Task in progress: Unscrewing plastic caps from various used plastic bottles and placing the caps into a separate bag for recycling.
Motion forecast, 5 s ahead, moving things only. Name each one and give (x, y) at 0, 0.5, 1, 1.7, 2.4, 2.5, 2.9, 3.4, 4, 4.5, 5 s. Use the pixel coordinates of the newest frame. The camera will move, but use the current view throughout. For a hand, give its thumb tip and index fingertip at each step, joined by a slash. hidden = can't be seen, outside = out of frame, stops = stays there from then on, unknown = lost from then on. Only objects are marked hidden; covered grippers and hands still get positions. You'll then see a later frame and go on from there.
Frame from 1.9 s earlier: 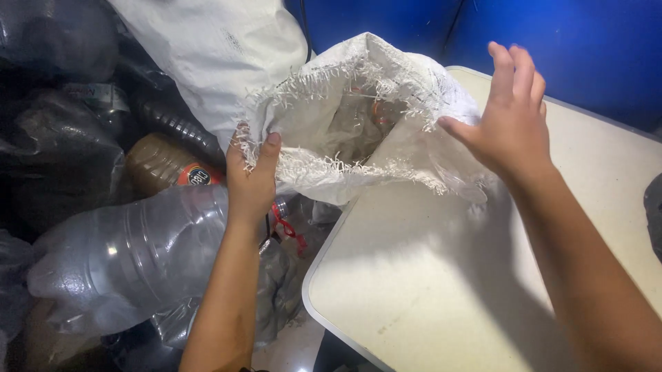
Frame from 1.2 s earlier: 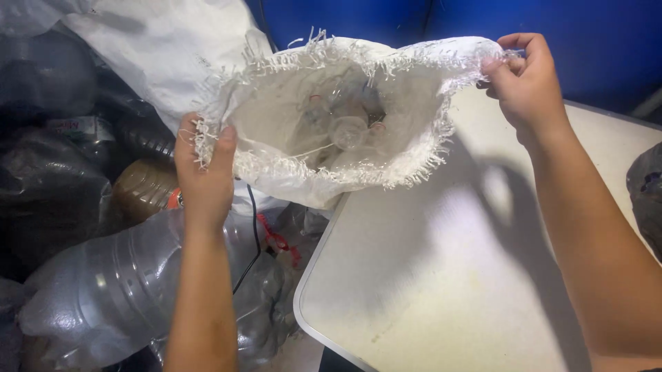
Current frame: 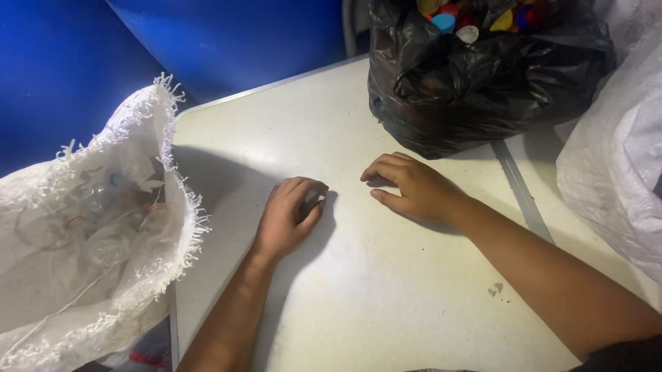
crumpled clear bottle with blue neck: hidden hidden hidden hidden (376, 173) (362, 213) (334, 183) (332, 178) (356, 184) (355, 188) (342, 207)
blue bottle cap: hidden hidden hidden hidden (425, 234) (403, 239) (341, 134) (339, 125) (395, 165) (399, 171) (393, 150)
left hand: (322, 202)/(324, 186) (322, 204)/(324, 186) (325, 202)/(328, 185) (326, 202)/(328, 182) (346, 202)/(349, 178) (345, 204)/(343, 175) (339, 197)/(335, 177) (336, 206)/(311, 157) (336, 209)/(345, 171) (337, 208)/(337, 175) (324, 208)/(341, 181)
right hand: (372, 194)/(366, 179) (380, 194)/(372, 182) outside outside (417, 188)/(419, 149) (388, 189)/(370, 172) (353, 221)/(343, 194) (353, 203)/(345, 169) (406, 145)/(390, 168) (400, 150)/(414, 184) (395, 157)/(393, 159)

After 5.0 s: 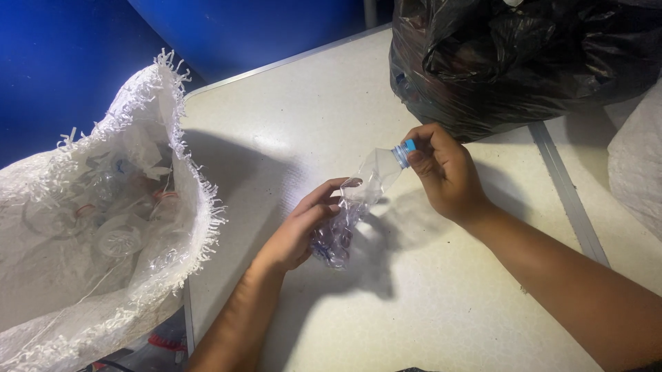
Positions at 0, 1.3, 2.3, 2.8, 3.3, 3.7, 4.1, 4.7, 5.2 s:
crumpled clear bottle with blue neck: (354, 207) (344, 172) (344, 172) (347, 172) (294, 154) (99, 236) (101, 198) stops
blue bottle cap: (410, 146) (392, 167) outside outside stops
left hand: (334, 208)/(352, 179) (313, 179)/(312, 170) (314, 182)/(315, 172) (325, 192)/(319, 185) (325, 194)/(321, 183) (306, 197)/(303, 186) (312, 194)/(310, 183) (321, 192)/(320, 181) (376, 232)/(385, 216)
right hand: (411, 154)/(409, 155) (391, 193)/(383, 148) outside (339, 235)/(347, 171) (314, 245)/(312, 170) (150, 263)/(69, 247) (142, 221)/(106, 221) (406, 200)/(398, 193) (399, 196)/(395, 190)

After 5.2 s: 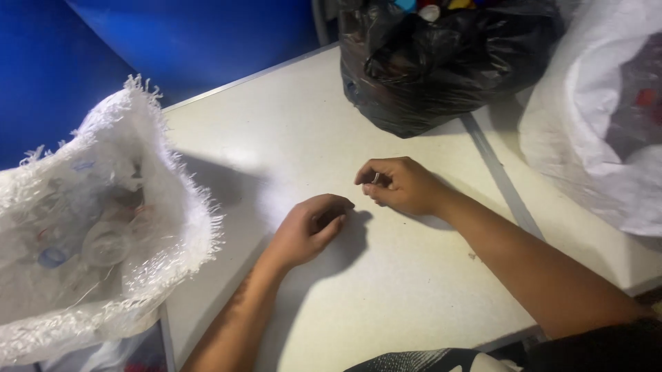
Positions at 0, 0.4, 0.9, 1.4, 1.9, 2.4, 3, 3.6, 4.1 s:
small clear bottle with red neck ring: hidden hidden hidden hidden (422, 136) (333, 201) (326, 173) (317, 180) (331, 190)
red bottle cap: hidden hidden hidden hidden (459, 141) (319, 161) (319, 135) (326, 147) hidden
left hand: (346, 223)/(353, 209) (349, 218)/(355, 207) (352, 216)/(356, 207) (355, 215)/(360, 206) (343, 212)/(351, 190) (318, 182)/(313, 185) (326, 193)/(316, 160) (327, 198)/(310, 159) (334, 202)/(330, 174)
right hand: (364, 189)/(360, 184) (410, 194)/(401, 185) outside (620, 102)/outside (449, 163)/(460, 127) (332, 185)/(331, 178) (335, 184)/(321, 164) (344, 180)/(337, 169) (345, 158)/(373, 178)

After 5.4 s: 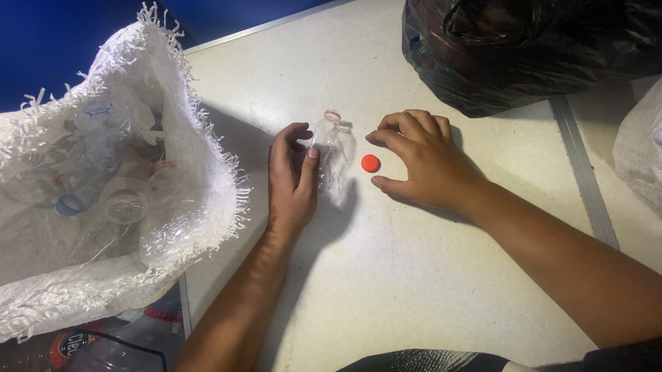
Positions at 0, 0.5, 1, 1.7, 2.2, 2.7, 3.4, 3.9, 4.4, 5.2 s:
small clear bottle with red neck ring: (331, 155) (328, 152) (327, 145) (328, 109) (105, 208) (50, 251) hidden hidden hidden hidden
red bottle cap: (370, 163) (374, 163) outside hidden hidden hidden hidden hidden hidden hidden
left hand: (315, 150)/(304, 127) (327, 152)/(311, 126) (329, 150)/(313, 123) (334, 163)/(299, 106) (351, 172)/(353, 150) (346, 171)/(349, 161) (418, 228)/(433, 220) (425, 223)/(438, 214) (428, 222)/(435, 214) (428, 220)/(432, 211)
right hand: (377, 186)/(373, 140) (377, 174)/(377, 155) outside (332, 142)/(332, 113) (145, 219)/(147, 177) (235, 193)/(240, 181) (546, 197)/(543, 181) outside outside outside

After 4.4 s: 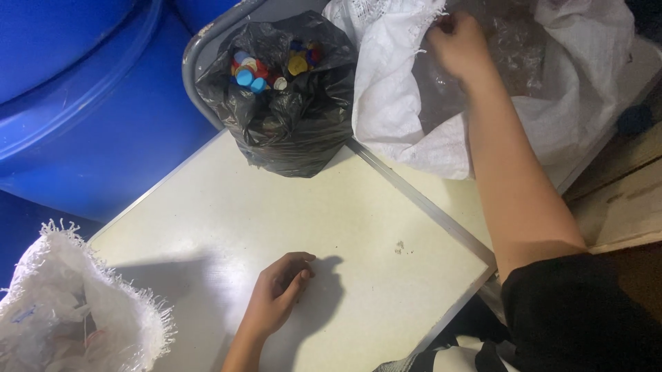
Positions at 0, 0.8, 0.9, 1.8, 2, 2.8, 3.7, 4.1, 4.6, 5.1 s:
large crumpled clear bottle: hidden (467, 56) (510, 52) (168, 245) (176, 244) (189, 290) (207, 344) (189, 350) (191, 303) (178, 274)
blue bottle cap: hidden hidden hidden (245, 170) (258, 172) (240, 221) (252, 249) (259, 264) (253, 229) (263, 226)
left hand: (309, 272)/(314, 263) (307, 271)/(312, 262) (305, 272)/(311, 262) (221, 265)/(227, 250) (226, 265)/(235, 254) (237, 265)/(236, 254) (263, 283)/(273, 285) (257, 286)/(272, 291) (231, 269)/(243, 256) (217, 262)/(175, 245)
right hand: (432, 31)/(436, 20) (473, 71)/(493, 72) (499, 91)/(525, 94) (262, 252)/(245, 237) (263, 238)/(250, 224) (254, 252)/(259, 239) (261, 264)/(294, 253) (256, 268)/(274, 263) (259, 243)/(248, 232) (273, 240)/(254, 220)

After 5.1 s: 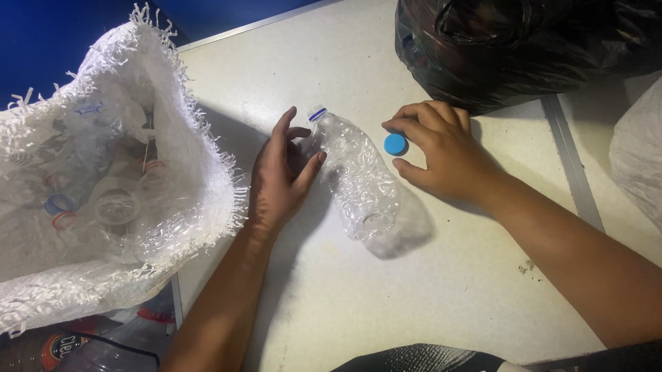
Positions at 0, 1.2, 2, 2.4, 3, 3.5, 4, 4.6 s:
large crumpled clear bottle: (356, 176) (324, 183) (324, 183) (315, 143) (77, 174) (81, 162) stops
left hand: (322, 154)/(288, 108) (320, 153)/(305, 119) (309, 137)/(294, 110) (288, 123)/(276, 122) (310, 138)/(299, 116) (311, 149)/(312, 133) (317, 164)/(321, 159) (377, 215)/(392, 210)
right hand: (397, 166)/(388, 130) (399, 149)/(397, 123) (355, 196)/(367, 166) (373, 163)/(372, 126) (165, 154)/(139, 154) (174, 196)/(159, 200) (415, 181)/(407, 176) (424, 188)/(416, 179)

